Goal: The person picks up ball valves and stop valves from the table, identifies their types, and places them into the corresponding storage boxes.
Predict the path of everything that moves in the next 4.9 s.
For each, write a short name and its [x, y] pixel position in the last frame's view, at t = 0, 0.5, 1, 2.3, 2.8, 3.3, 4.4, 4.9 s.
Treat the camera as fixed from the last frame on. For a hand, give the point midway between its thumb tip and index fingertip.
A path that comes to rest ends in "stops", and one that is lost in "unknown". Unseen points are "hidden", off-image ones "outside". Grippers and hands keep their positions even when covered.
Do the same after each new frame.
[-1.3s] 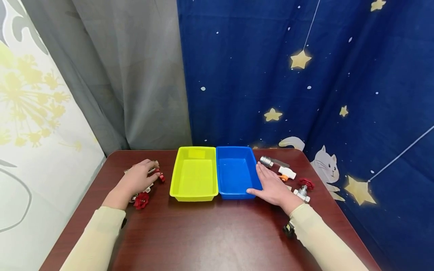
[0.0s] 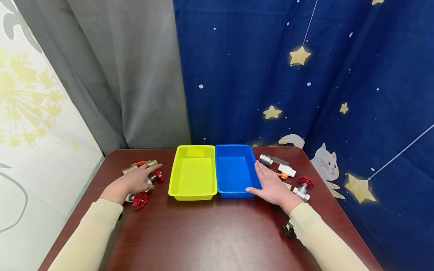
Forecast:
white stop valve with red handwheel: [153, 178] [153, 178] [153, 178] [153, 174] [156, 169] [159, 164] [177, 154] [186, 152]
left hand: [153, 177] [152, 178] [153, 179] [154, 174] [156, 169] [159, 164] [177, 156] [186, 153]

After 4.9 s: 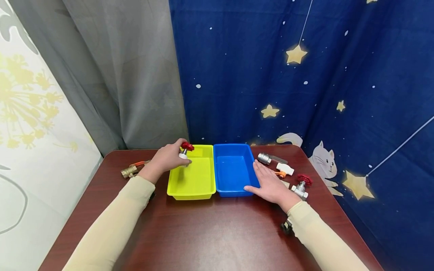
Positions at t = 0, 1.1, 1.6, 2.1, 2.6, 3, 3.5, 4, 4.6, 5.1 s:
white stop valve with red handwheel: [184, 151] [199, 149] [201, 150] [203, 153] [204, 155] [204, 159] stops
left hand: [185, 153] [198, 149] [200, 150] [201, 151] [201, 152] [201, 154] stops

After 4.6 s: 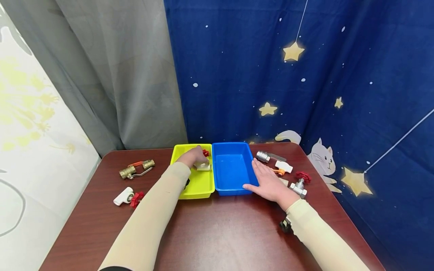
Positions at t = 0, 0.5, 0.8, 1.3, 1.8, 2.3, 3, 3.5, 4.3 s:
left hand: [201, 158] [199, 156] [198, 156] [193, 155] [174, 156] [151, 161] [132, 168] [128, 174] [131, 190]

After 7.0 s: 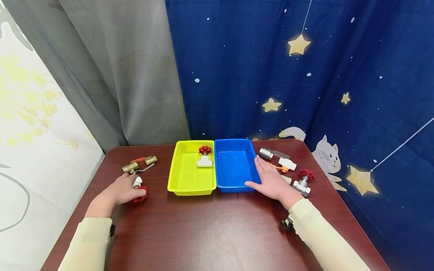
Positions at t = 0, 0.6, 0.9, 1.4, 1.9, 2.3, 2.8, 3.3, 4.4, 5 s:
white stop valve with red handwheel: [138, 188] [144, 179] [148, 175] [154, 167] [165, 161] [172, 158] [179, 156] [184, 154] [190, 152] [191, 152]
left hand: [137, 186] [144, 175] [148, 172] [155, 165] [165, 161] [172, 158] [180, 156] [185, 155] [190, 152] [190, 153]

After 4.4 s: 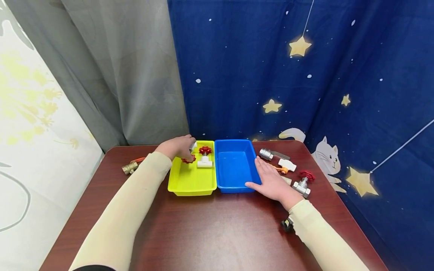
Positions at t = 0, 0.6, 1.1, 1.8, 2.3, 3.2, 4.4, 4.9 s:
left hand: [190, 153] [190, 153] [191, 154] [190, 160] [190, 160] [191, 155] [172, 168] [175, 172]

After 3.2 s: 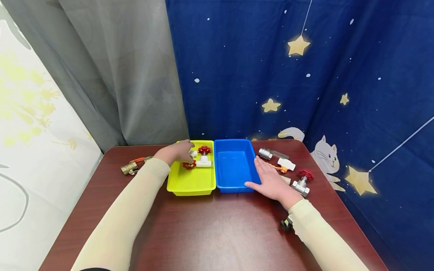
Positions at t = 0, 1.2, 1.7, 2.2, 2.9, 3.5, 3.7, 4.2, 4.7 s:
left hand: [190, 155] [171, 168] [174, 172] stops

